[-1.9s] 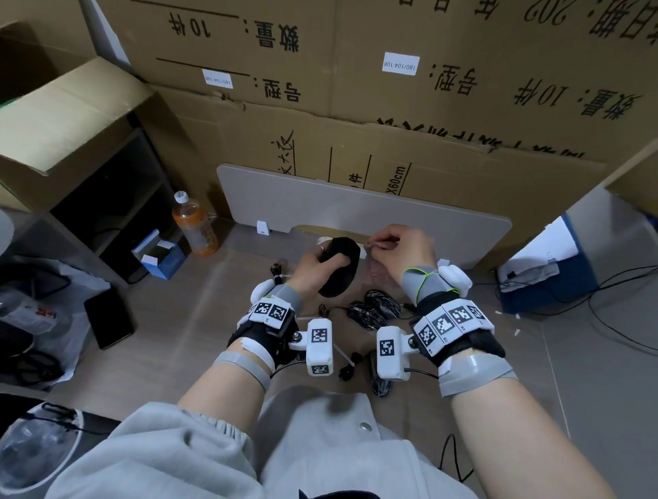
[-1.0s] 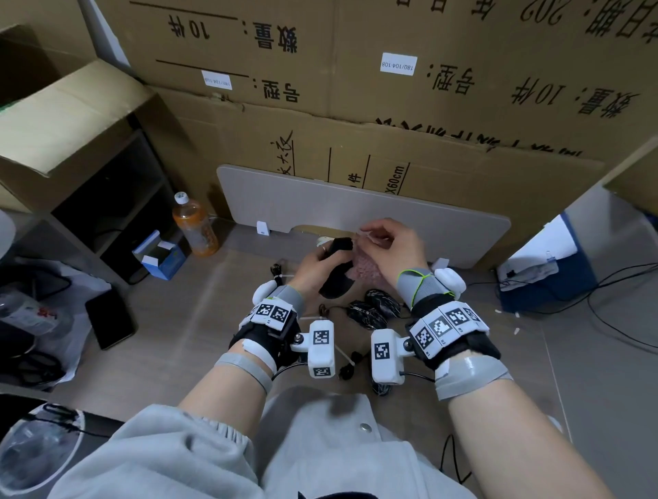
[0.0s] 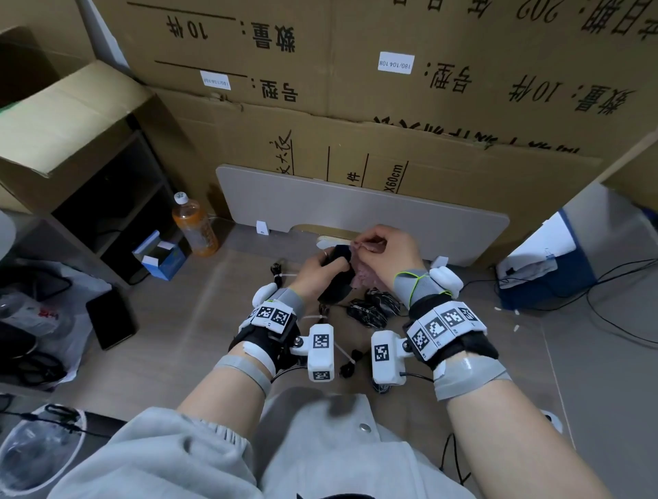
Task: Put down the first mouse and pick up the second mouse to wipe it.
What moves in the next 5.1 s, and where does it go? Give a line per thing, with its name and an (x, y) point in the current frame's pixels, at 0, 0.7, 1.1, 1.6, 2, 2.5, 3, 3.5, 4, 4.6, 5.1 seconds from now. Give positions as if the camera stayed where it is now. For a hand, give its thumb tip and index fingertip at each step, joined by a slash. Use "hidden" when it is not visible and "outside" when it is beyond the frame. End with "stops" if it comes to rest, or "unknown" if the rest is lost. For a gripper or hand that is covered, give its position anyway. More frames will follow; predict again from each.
plain black wired mouse: (337, 276) (337, 275) (336, 270) (342, 274) (347, 267) (354, 257) (353, 262) (302, 239) (307, 261) (329, 336) (307, 326)
small pink cloth: (363, 270) (363, 259) (374, 262) (341, 240) (316, 239) (361, 220) (337, 233) (329, 232) (333, 273) (338, 320) hidden
left hand: (354, 265)/(351, 262) (352, 265)/(351, 261) (350, 259)/(348, 255) (335, 237)/(358, 246) (310, 225)/(333, 223) (343, 234)/(364, 236) (339, 245)/(346, 244) (287, 208)/(304, 220) (303, 244)/(325, 247) (317, 309)/(336, 321) (316, 323)/(302, 327)
right hand: (357, 249)/(355, 243) (359, 231)/(360, 226) (370, 237)/(370, 234) (344, 238)/(336, 214) (323, 243)/(316, 215) (374, 221)/(364, 217) (348, 236)/(333, 217) (320, 239)/(326, 228) (322, 276)/(315, 243) (339, 332)/(329, 315) (350, 321)/(352, 332)

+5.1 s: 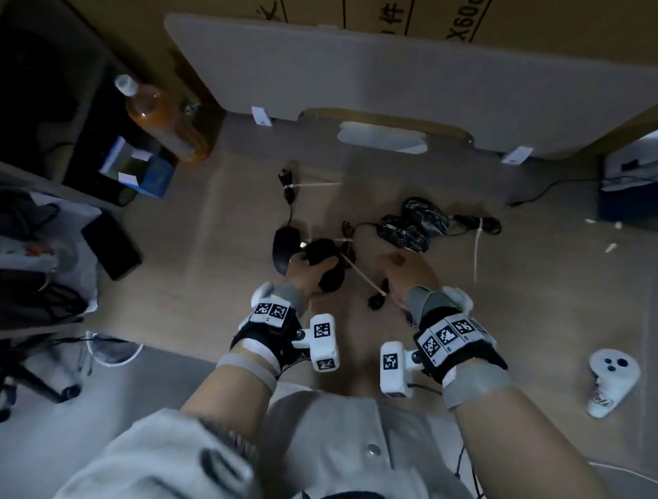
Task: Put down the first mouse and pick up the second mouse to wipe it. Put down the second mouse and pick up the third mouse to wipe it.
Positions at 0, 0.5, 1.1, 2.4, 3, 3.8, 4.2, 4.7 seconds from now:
plain black wired mouse: (325, 263) (322, 245) (324, 241) (329, 275) (329, 275) hidden hidden hidden
black patterned wired mouse: hidden (409, 291) (420, 289) (459, 298) (471, 330) (312, 259) (215, 211) (200, 191)
small pink cloth: hidden hidden hidden (455, 289) (456, 252) (362, 213) (297, 210) (269, 209)
left hand: (337, 258)/(321, 258) (323, 255)/(315, 259) (350, 245)/(309, 245) (411, 270)/(431, 277) (424, 278)/(452, 284) (314, 198)/(348, 214) (247, 151)/(295, 176) (265, 142)/(278, 192)
right hand: (380, 257)/(382, 271) (401, 295)/(436, 272) (404, 307)/(442, 300) (430, 296)/(451, 278) (463, 269)/(452, 234) (362, 181)/(358, 187) (278, 199)/(288, 193) (259, 226)/(265, 207)

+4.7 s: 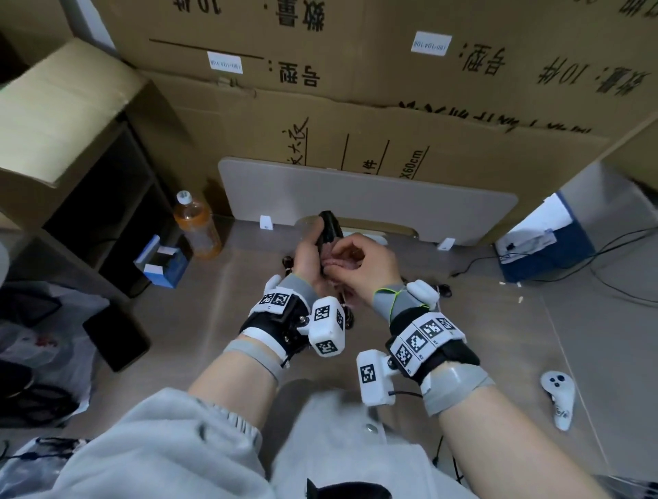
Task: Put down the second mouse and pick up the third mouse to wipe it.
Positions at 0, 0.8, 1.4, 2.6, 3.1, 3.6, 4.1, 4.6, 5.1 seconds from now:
black patterned wired mouse: (329, 233) (367, 265) (381, 268) (340, 236) (350, 240) (372, 260) (369, 277) (359, 282) (347, 264)
small pink cloth: (335, 257) (391, 256) (420, 270) (369, 270) (368, 269) (399, 246) (377, 246) (365, 246) (381, 225)
left hand: (325, 221)/(336, 249) (363, 242)/(385, 247) (393, 242)/(391, 252) (325, 218)/(341, 225) (353, 229)/(385, 241) (364, 234)/(387, 244) (350, 232)/(380, 255) (353, 240)/(368, 269) (331, 228)/(357, 256)
right hand: (327, 270)/(333, 256) (385, 236)/(389, 226) (415, 243)/(413, 234) (366, 246)/(379, 243) (356, 260)/(369, 242) (403, 230)/(403, 222) (376, 248)/(373, 228) (361, 246)/(356, 232) (384, 213)/(382, 207)

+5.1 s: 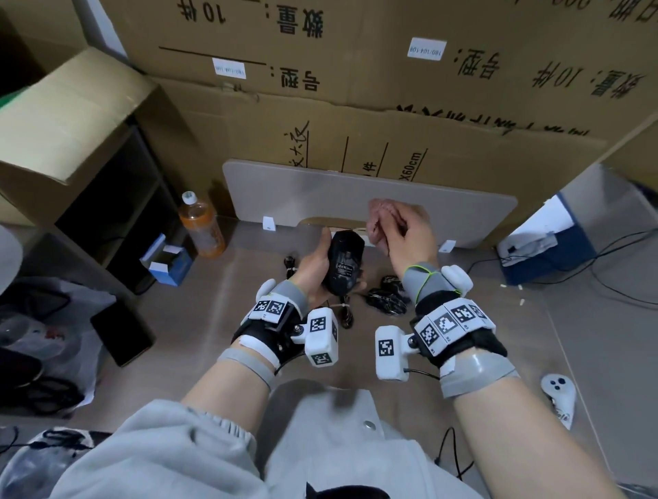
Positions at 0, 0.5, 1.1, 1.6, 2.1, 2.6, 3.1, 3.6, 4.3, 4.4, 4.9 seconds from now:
black patterned wired mouse: (343, 262) (336, 261) (335, 256) (328, 240) (337, 249) (347, 256) (315, 235) (342, 250) (325, 243) (337, 240) (353, 264)
small pink cloth: (376, 224) (351, 261) (347, 253) (359, 263) (351, 252) (360, 240) (335, 247) (355, 242) (344, 251) (345, 257) (381, 258)
left hand: (328, 227)/(354, 255) (331, 226)/(353, 248) (325, 221)/(349, 240) (307, 219)/(338, 234) (323, 229)/(355, 246) (336, 226)/(355, 244) (301, 218)/(337, 231) (321, 224)/(352, 244) (323, 225)/(351, 240) (336, 225)/(354, 244) (360, 232)/(377, 253)
right hand: (379, 212)/(377, 206) (340, 246)/(342, 245) (340, 243)/(341, 237) (351, 250)/(352, 246) (343, 244)/(350, 239) (360, 229)/(357, 226) (329, 264)/(321, 233) (352, 242)/(348, 234) (328, 263)/(337, 221) (325, 265)/(339, 227) (378, 221)/(375, 216)

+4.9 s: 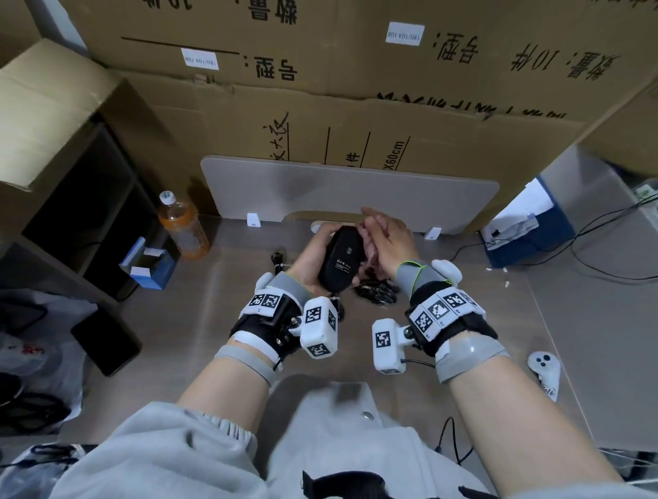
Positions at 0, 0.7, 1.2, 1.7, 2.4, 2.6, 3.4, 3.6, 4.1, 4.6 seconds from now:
black patterned wired mouse: (341, 258) (317, 250) (325, 252) (313, 230) (332, 265) (335, 254) (331, 255) (330, 258) stops
small pink cloth: (369, 250) (329, 235) (342, 231) (333, 247) (335, 241) (357, 221) (347, 232) (348, 239) (359, 242) (344, 247)
left hand: (347, 226)/(365, 246) (310, 225)/(334, 229) (316, 218)/(344, 228) (297, 216)/(319, 218) (321, 220)/(348, 234) (318, 222)/(345, 235) (316, 223)/(343, 235) (319, 223)/(344, 238) (332, 248)/(335, 250) (344, 251)/(345, 251)
right hand: (364, 213)/(361, 208) (336, 247)/(331, 227) (343, 218)/(346, 215) (325, 257)/(323, 246) (322, 245)/(323, 228) (353, 217)/(354, 207) (340, 226)/(339, 221) (333, 240)/(335, 233) (362, 221)/(368, 224) (334, 238)/(339, 236)

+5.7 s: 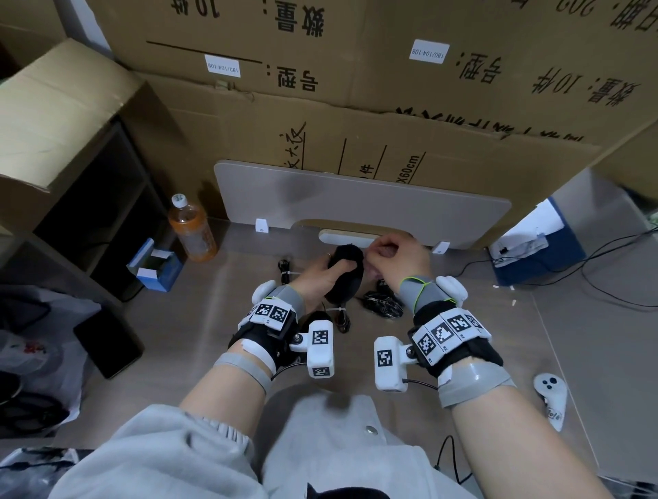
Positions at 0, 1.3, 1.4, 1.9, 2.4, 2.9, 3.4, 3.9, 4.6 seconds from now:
black patterned wired mouse: (344, 273) (349, 278) (348, 278) (349, 280) (350, 280) (348, 280) (347, 283) (351, 283) (361, 283)
small pink cloth: (374, 261) (382, 271) (384, 272) (373, 272) (379, 272) (386, 276) (374, 268) (381, 267) (363, 252)
left hand: (356, 261)/(350, 263) (361, 272)/(355, 269) (360, 271)/(353, 266) (367, 270)/(358, 268) (361, 269)/(355, 269) (359, 273)/(351, 271) (362, 274)/(355, 269) (364, 274)/(356, 272) (374, 304)/(373, 284)
right hand: (374, 254)/(371, 251) (373, 267)/(376, 265) (382, 265)/(381, 263) (357, 261)/(363, 260) (377, 261)/(375, 259) (385, 269)/(381, 266) (360, 258)/(364, 255) (369, 256)/(374, 253) (363, 248)/(358, 243)

